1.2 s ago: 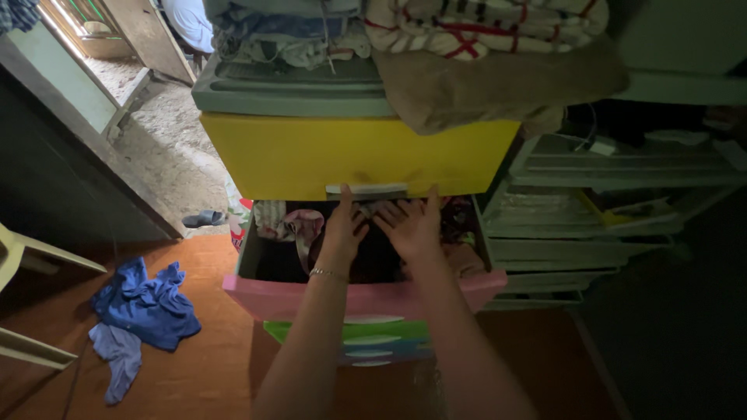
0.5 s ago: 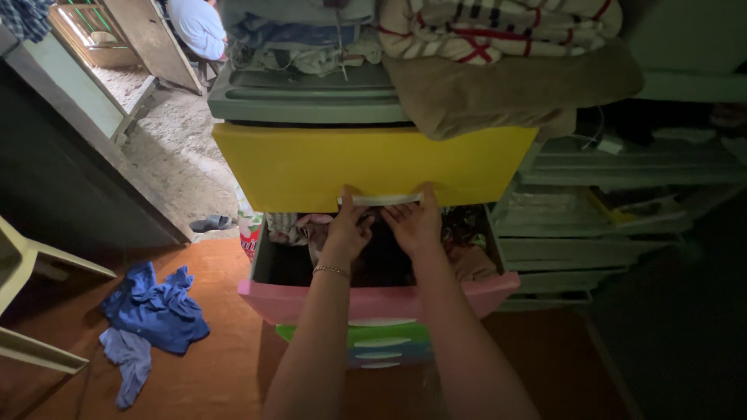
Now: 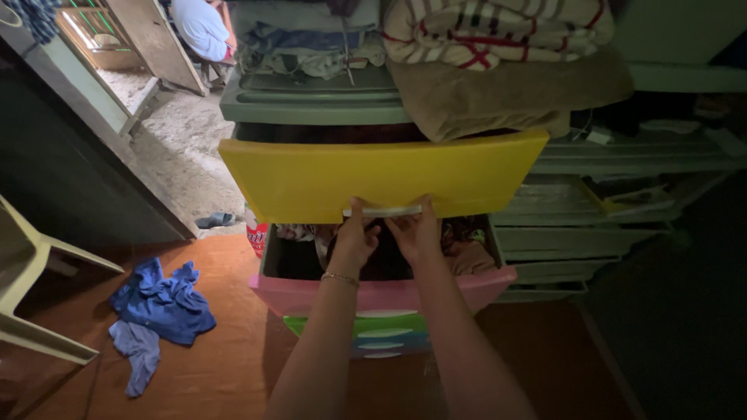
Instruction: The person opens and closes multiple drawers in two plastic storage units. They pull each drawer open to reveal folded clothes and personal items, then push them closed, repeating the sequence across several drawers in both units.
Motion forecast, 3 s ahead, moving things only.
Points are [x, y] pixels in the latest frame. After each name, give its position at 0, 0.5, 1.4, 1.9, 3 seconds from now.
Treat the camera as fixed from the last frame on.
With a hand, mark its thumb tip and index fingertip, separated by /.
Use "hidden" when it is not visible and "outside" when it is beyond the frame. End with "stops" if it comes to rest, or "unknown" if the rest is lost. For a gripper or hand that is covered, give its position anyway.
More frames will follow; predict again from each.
yellow plastic drawer: [383, 180] [386, 182] [392, 213] [385, 232] [364, 223]
left hand: [353, 199]/[373, 210] [360, 164]/[355, 173] [342, 119]/[326, 97] [344, 129]/[325, 98] [371, 138]/[358, 113]
right hand: [431, 195]/[410, 195] [432, 198]/[410, 201] [439, 230]/[424, 232] [440, 253]/[416, 249] [473, 260]/[451, 262]

